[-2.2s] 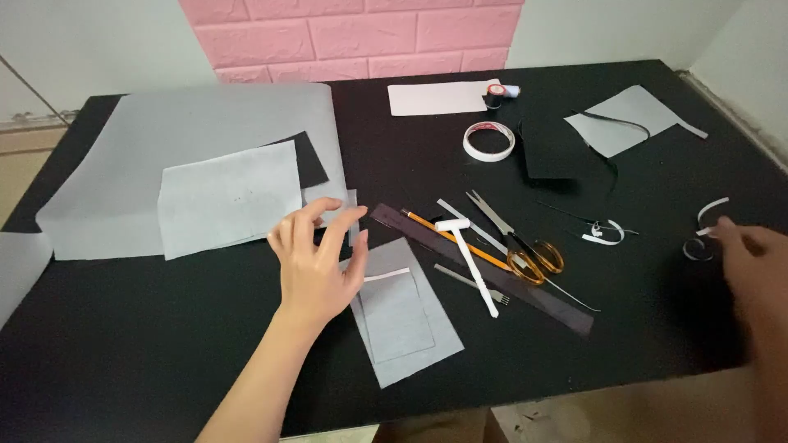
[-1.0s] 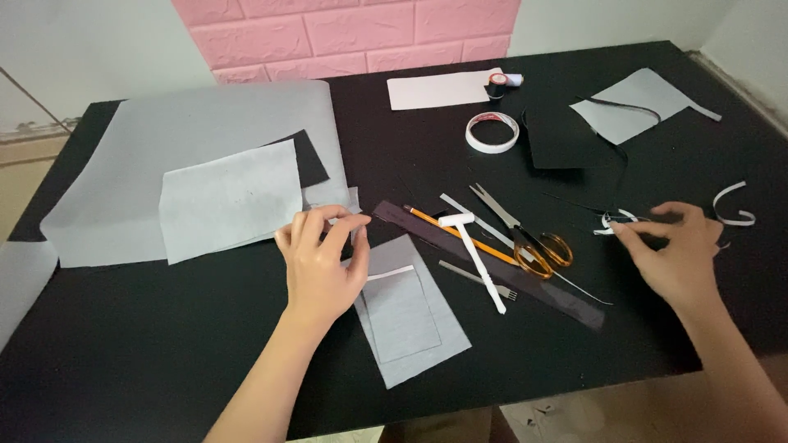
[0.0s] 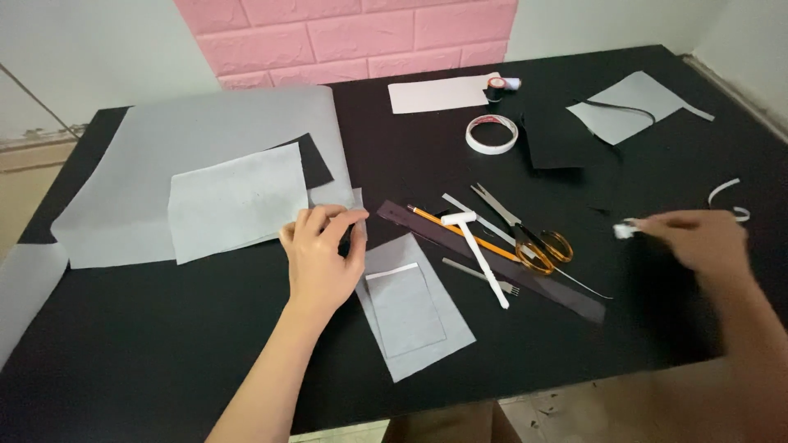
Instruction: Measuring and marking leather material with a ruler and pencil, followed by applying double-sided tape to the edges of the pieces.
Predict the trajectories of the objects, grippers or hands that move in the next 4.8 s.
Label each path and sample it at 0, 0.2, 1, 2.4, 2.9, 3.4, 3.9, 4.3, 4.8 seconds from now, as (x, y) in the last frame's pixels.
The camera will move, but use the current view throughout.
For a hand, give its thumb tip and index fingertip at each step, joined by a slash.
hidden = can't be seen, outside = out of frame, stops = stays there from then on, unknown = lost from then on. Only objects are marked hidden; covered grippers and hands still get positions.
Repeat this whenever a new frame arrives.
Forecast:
white double-sided tape roll: (491, 134) (491, 134) (491, 134) (389, 241) (384, 236) (395, 241) (383, 236) (404, 243) (391, 229)
tangled white tape backing scraps: (627, 229) (671, 231) (694, 235) stops
left hand: (356, 226)/(368, 216) (355, 226)/(367, 215) (361, 229)/(363, 200) (402, 258)/(382, 269) (383, 247)/(392, 242) (398, 255)/(403, 254) (399, 252)/(400, 252) (390, 257)/(401, 258) (384, 255)/(396, 248)
right hand: (640, 223)/(651, 223) (671, 228)/(692, 213) (607, 184)/(623, 183) (400, 260)/(433, 261) (423, 233)/(435, 263) (420, 247)/(458, 256) (394, 256)/(420, 273) (439, 244)/(464, 254) (397, 254)/(433, 264)

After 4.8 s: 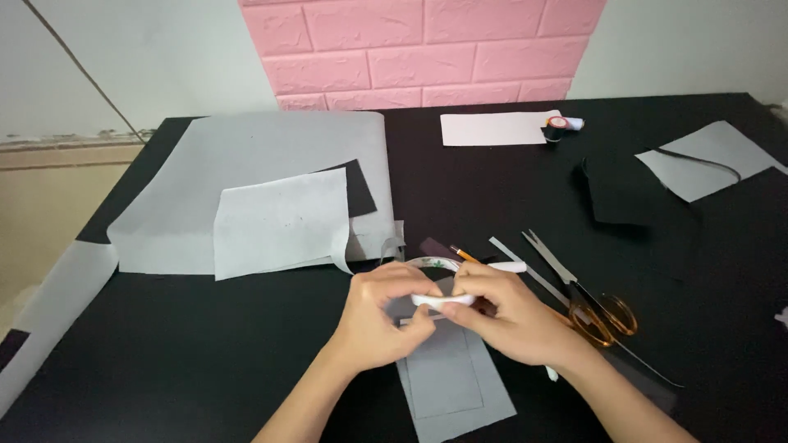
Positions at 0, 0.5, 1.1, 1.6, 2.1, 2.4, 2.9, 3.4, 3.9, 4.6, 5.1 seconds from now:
white double-sided tape roll: (441, 283) (443, 285) (444, 289) (453, 312) (423, 300) (423, 287) (472, 435) outside outside outside outside
left hand: (428, 305)/(442, 300) (418, 297)/(443, 271) (437, 300)/(449, 269) (445, 316)/(454, 285) (429, 266)/(429, 253) (402, 252)/(405, 236) (447, 321)/(439, 264) (453, 323)/(454, 321) (450, 315)/(456, 321) (445, 318)/(457, 317) (449, 315)/(457, 312)
right hand: (441, 304)/(479, 319) (455, 293)/(476, 317) (456, 294)/(478, 317) (475, 261)/(471, 298) (436, 316)/(442, 296) (429, 313)/(451, 311) (482, 432)/(454, 410) outside outside outside outside

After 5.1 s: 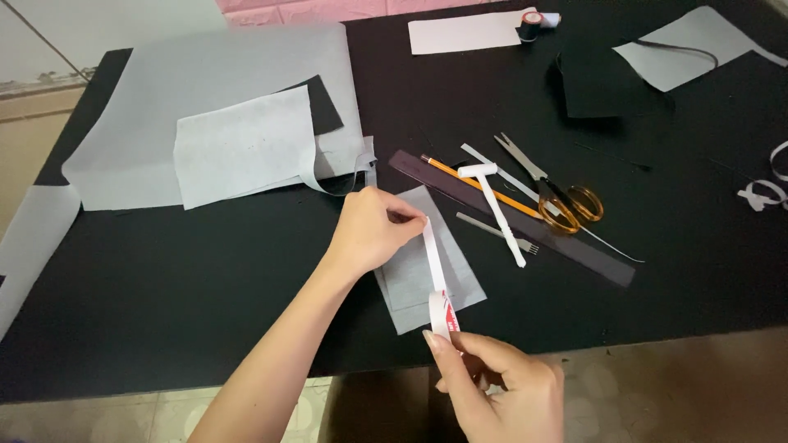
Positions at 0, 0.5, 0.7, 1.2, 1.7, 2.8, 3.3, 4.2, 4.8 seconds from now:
white double-sided tape roll: (443, 322) (445, 321) (448, 318) (459, 324) (459, 254) (389, 210) (400, 211) (386, 219) (388, 218)
orange-handled scissors: (549, 187) (549, 187) (549, 187) (549, 187) (549, 187) (549, 187) (552, 194) (509, 192) (500, 193)
left hand: (421, 221)/(429, 218) (418, 222)/(430, 220) (421, 220)/(428, 221) (418, 192)/(420, 203) (415, 230)/(392, 157) (413, 204)/(316, 108) (421, 222)/(351, 102) (415, 219)/(352, 101) (415, 220)/(350, 98)
right hand: (429, 349)/(437, 330) (427, 345)/(431, 336) (433, 340)/(432, 335) (461, 340)/(456, 328) (475, 256)/(471, 309) (426, 225)/(418, 197) (571, 218)/(572, 175) (547, 210)/(504, 178) (535, 206)/(493, 180)

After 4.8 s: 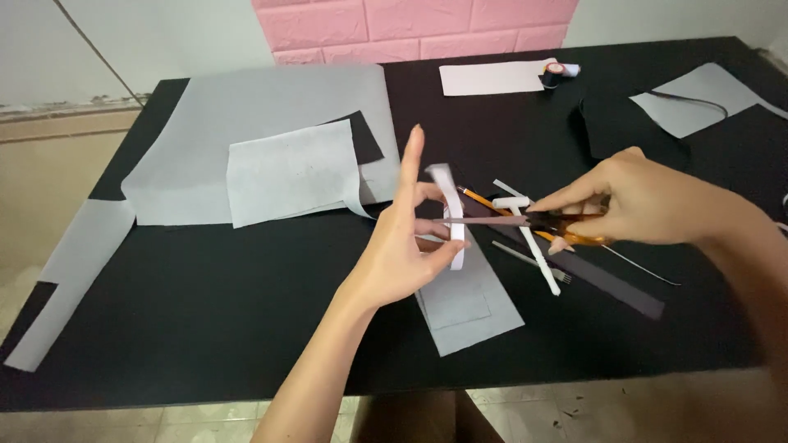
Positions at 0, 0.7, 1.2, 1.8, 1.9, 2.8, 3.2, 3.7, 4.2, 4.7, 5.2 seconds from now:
white double-sided tape roll: (456, 236) (452, 225) (631, 176) (641, 218) stops
orange-handled scissors: (536, 221) (500, 232) (615, 197) (657, 185) (621, 177) (489, 260) (487, 267) (484, 267) (479, 263) stops
straight strip of white tape: (448, 188) (409, 162) (403, 173) (435, 190) (428, 187) (403, 179) (415, 184) (415, 179) (425, 185) stops
left hand: (465, 242)/(415, 131) (448, 219)/(338, 150) (418, 188)/(421, 173) (445, 212)/(451, 210) (441, 208)/(444, 210) (427, 196)/(425, 195) (436, 213)/(423, 180) (427, 209)/(387, 155) (436, 214)/(395, 157) stops
right hand: (570, 234)/(529, 209) (447, 264)/(477, 239) (624, 224)/(628, 204) (627, 211)/(658, 180) (577, 211)/(600, 184) (474, 285)/(467, 264) (472, 294)/(464, 277) (471, 297)/(464, 268) stops

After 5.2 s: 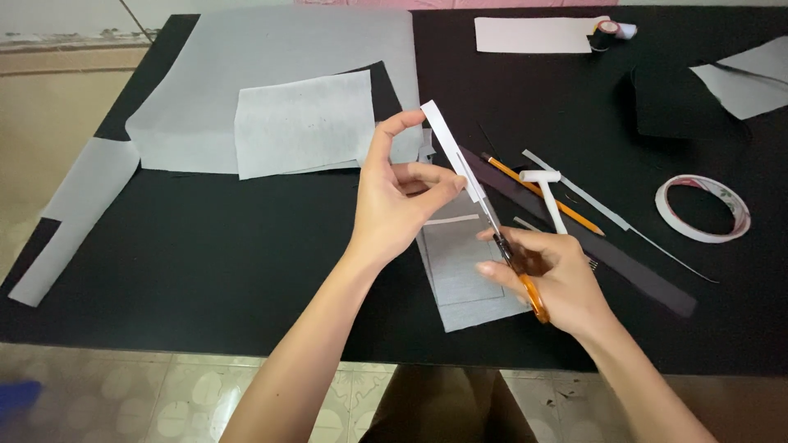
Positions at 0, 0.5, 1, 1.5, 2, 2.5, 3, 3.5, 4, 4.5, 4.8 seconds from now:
orange-handled scissors: (501, 240) (501, 240) (501, 239) (502, 239) (500, 246) (517, 242) (504, 253) (503, 242) stops
straight strip of white tape: (452, 150) (453, 151) (452, 150) (453, 150) (448, 157) (432, 147) (430, 145) (458, 153) (464, 154) (459, 160) (465, 162)
left hand: (461, 188)/(426, 117) (463, 187)/(427, 115) (464, 186)/(428, 115) (461, 185)/(426, 117) (439, 155)/(444, 149) (422, 142)/(427, 138) (428, 150)/(428, 136) (465, 189)/(456, 153) (471, 192)/(457, 145) (458, 169)/(453, 129) (471, 189)/(462, 124)
right hand: (482, 273)/(481, 243) (482, 272)/(481, 244) (480, 271)/(480, 241) (480, 271)/(483, 243) (477, 273)/(477, 247) (494, 268)/(486, 247) (488, 282)/(479, 264) (485, 269)/(483, 247) (483, 264)/(483, 240) (482, 265)/(479, 242) (477, 264)/(476, 246)

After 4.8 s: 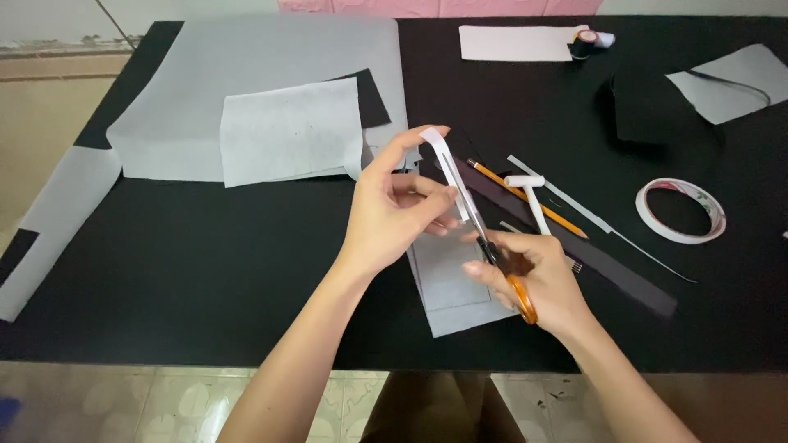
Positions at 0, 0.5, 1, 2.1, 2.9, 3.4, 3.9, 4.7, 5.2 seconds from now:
straight strip of white tape: (449, 170) (462, 173) (463, 174) (457, 172) (452, 184) (448, 184) (445, 176) (466, 194) (472, 201)
left hand: (456, 196)/(446, 132) (469, 206)/(456, 132) (471, 206)/(455, 129) (446, 192)/(433, 125) (434, 157)/(437, 157) (426, 155)/(433, 159) (436, 166)/(430, 159) (457, 190)/(455, 165) (461, 182)/(455, 165)
right hand: (464, 270)/(463, 252) (457, 260)/(474, 273) (453, 256)/(482, 278) (457, 264)/(460, 241) (458, 270)/(459, 249) (458, 270)/(460, 251) (463, 267)/(461, 246) (459, 261)/(472, 273) (458, 260)/(462, 244)

